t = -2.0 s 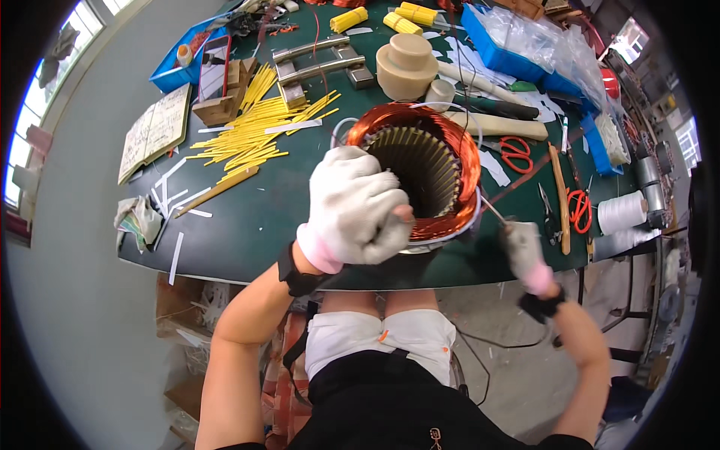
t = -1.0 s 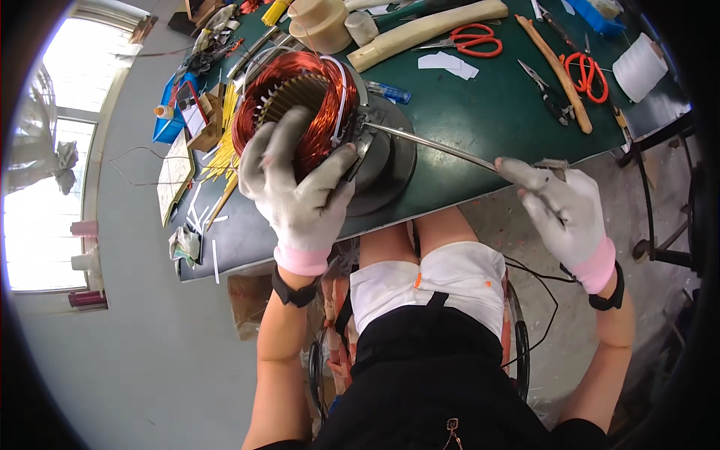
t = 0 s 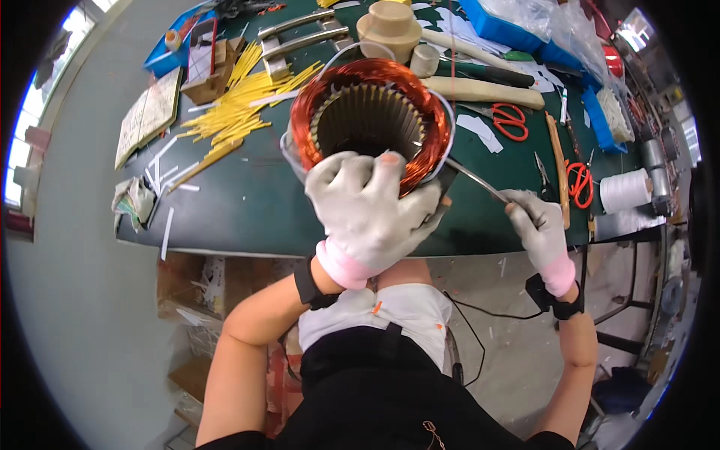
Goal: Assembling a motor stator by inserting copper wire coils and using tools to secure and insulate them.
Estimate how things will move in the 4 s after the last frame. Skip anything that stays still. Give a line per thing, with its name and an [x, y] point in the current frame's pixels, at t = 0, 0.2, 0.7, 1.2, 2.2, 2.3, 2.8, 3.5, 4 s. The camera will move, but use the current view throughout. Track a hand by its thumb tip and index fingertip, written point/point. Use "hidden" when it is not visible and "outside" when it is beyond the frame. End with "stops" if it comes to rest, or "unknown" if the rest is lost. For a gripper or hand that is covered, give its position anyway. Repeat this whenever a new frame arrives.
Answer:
motor stator with copper coils: [369, 126] [368, 125] [371, 130] [365, 132] [372, 136] [372, 134] [368, 133] [372, 140] [381, 174]
long metal forceps: [481, 183] [495, 180] [486, 189] [517, 191] [478, 203] [475, 200] [472, 186] [480, 174] [453, 161]
flat black strip: [447, 178] [447, 171] [447, 158] [448, 144] [453, 157] [453, 158] [456, 165] hidden hidden
left hand: [429, 200]/[425, 195] [424, 230]/[441, 176] [387, 185]/[361, 173] [411, 175]/[437, 169] [402, 211]/[397, 195] [401, 210]/[397, 194] [431, 219]/[438, 193] [350, 213]/[338, 191] [419, 100]/[439, 62]
right hand: [512, 208]/[501, 199] [515, 196]/[516, 208] [493, 199]/[496, 215] [555, 250]/[546, 236] [544, 251]/[530, 226] [542, 248]/[528, 221] [505, 214]/[504, 217] [490, 187]/[495, 202] [473, 181]/[486, 197]

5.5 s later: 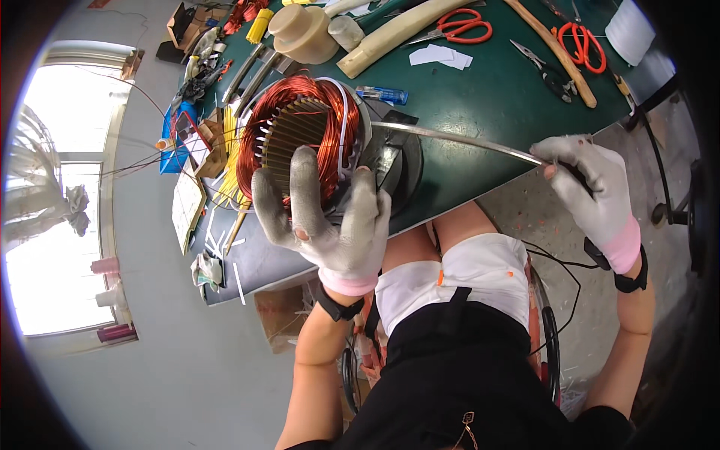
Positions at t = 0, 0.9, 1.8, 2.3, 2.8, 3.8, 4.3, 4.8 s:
motor stator with copper coils: [309, 137] [315, 141] [317, 134] [306, 136] [309, 135] [326, 129] [317, 120] [310, 128]
long metal forceps: [467, 139] [452, 131] [488, 105] [519, 63] [443, 159] [463, 102] [458, 103] [517, 78]
flat black strip: [396, 126] [398, 140] [386, 112] [380, 97] [386, 177] [381, 143] [378, 123] [388, 106]
left hand: [354, 182]/[365, 178] [397, 180]/[376, 178] [319, 175]/[312, 188] [380, 139]/[387, 124] [382, 196]/[368, 179] [328, 185]/[310, 176] [354, 168]/[338, 156] [382, 146]/[386, 131]
right hand: [554, 171]/[550, 165] [527, 143]/[505, 126] [493, 112]/[518, 128] [574, 118]/[572, 124] [556, 191]/[523, 166] [492, 114]/[513, 119] [485, 114]/[500, 117] [571, 123]/[576, 130]

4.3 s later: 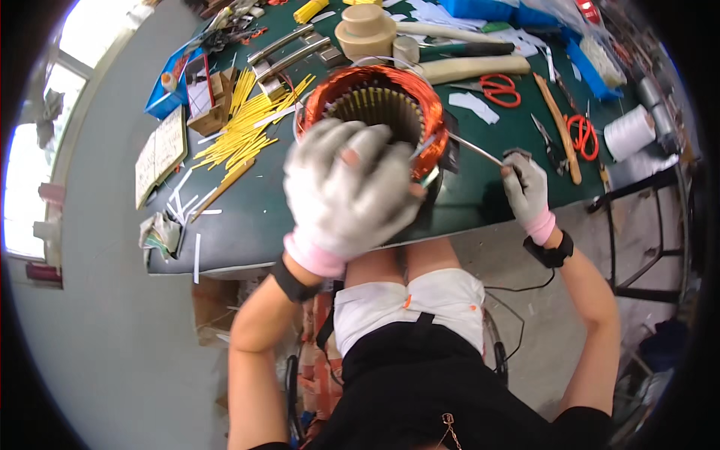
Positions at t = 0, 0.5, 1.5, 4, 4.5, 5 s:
motor stator with copper coils: [377, 118] [365, 124] [373, 122] [373, 140] stops
long metal forceps: [479, 151] [526, 144] [478, 179] [493, 88] [505, 100] [516, 112]
flat black strip: [450, 144] [456, 136] [459, 160] hidden hidden [478, 98]
left hand: [407, 174]/[404, 158] [423, 164]/[441, 153] [400, 194]/[418, 178] [286, 141]/[261, 81] [251, 95]/[278, 47] [185, 240]/[146, 220]
right hand: [499, 166]/[507, 172] [563, 192]/[563, 198] [569, 225]/[548, 199] [506, 104]/[511, 77] [390, 53]/[357, 53] [470, 119]/[458, 106]

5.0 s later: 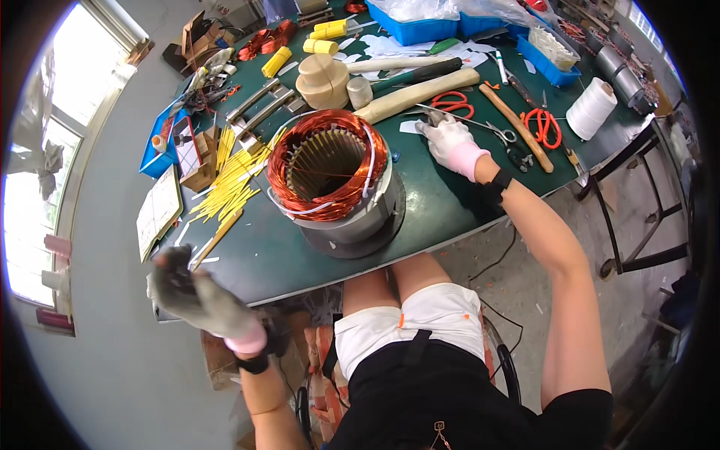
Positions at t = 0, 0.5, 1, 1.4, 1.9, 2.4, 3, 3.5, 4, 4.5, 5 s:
flat black strip: [436, 117] [448, 131] stops
white insulation paper piece: [409, 127] [435, 190] [440, 185] [444, 181] [426, 185] [427, 229] [307, 281] hidden hidden hidden [298, 120]
white insulation paper piece: hidden [433, 154] [433, 154] [487, 169] [470, 173] [465, 210] [454, 158] [344, 134] [417, 81] [444, 91] [363, 103]
white insulation paper piece: hidden hidden hidden hidden hidden [448, 227] [425, 145] stops
left hand: [190, 272]/[157, 256] [388, 285]/[405, 270] [444, 243]/[446, 224] [450, 230]/[441, 194] [434, 212]/[434, 207] [420, 227]/[407, 235] [306, 249]/[308, 254] [302, 214]/[308, 194] [266, 139]/[279, 133] [268, 169]/[282, 155] [314, 128]/[317, 112]
right hand: [434, 138]/[422, 129] [448, 227]/[446, 195] [457, 185]/[457, 175] [481, 177]/[485, 177] [475, 180]/[476, 170] [464, 216]/[464, 212] [466, 157]/[464, 156] [362, 122]/[347, 121] [440, 81]/[426, 79] [458, 96]/[452, 93] [379, 106]/[376, 108]

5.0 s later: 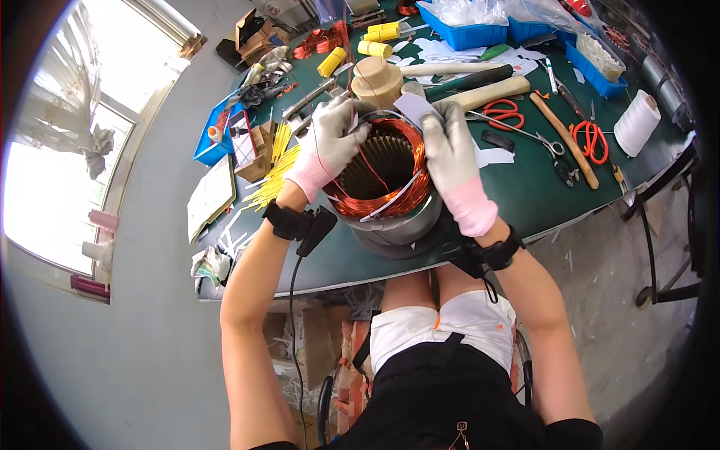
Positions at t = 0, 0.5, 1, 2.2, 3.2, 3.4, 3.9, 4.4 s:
motor stator with copper coils: [382, 178] [378, 182] [356, 185] [399, 176] [390, 177] [389, 178] [393, 183] [384, 181]
white insulation paper piece: [415, 109] [429, 151] [431, 186] [388, 110] hidden hidden hidden hidden
left hand: [368, 130]/[371, 115] [366, 134]/[380, 122] [360, 135]/[369, 119] [356, 109]/[371, 109] [353, 112]/[366, 114] [350, 118]/[363, 113] [366, 159]/[371, 154] [341, 121]/[353, 120]
right hand: [429, 113]/[427, 114] [443, 157]/[438, 152] [457, 187]/[455, 188] [402, 106]/[403, 100] [383, 111]/[379, 101] [385, 111]/[374, 96] [394, 115]/[390, 106] [386, 115]/[381, 110]

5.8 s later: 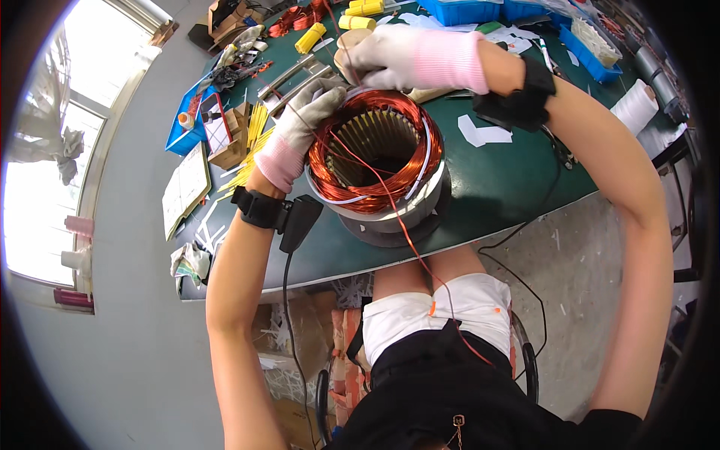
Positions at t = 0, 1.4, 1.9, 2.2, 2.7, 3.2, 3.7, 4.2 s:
left hand: [339, 88]/[348, 88] [351, 85]/[364, 78] [349, 86]/[357, 81] [349, 86]/[358, 83] [351, 86]/[360, 84] [326, 102]/[339, 92] [326, 120]/[326, 116] [305, 149]/[315, 140]
right hand: [369, 82]/[362, 78] [385, 86]/[381, 83] [372, 87]/[359, 83] [379, 84]/[367, 81] [360, 63]/[348, 61] [337, 83]/[325, 75] [500, 101]/[499, 98] [549, 146]/[556, 136]

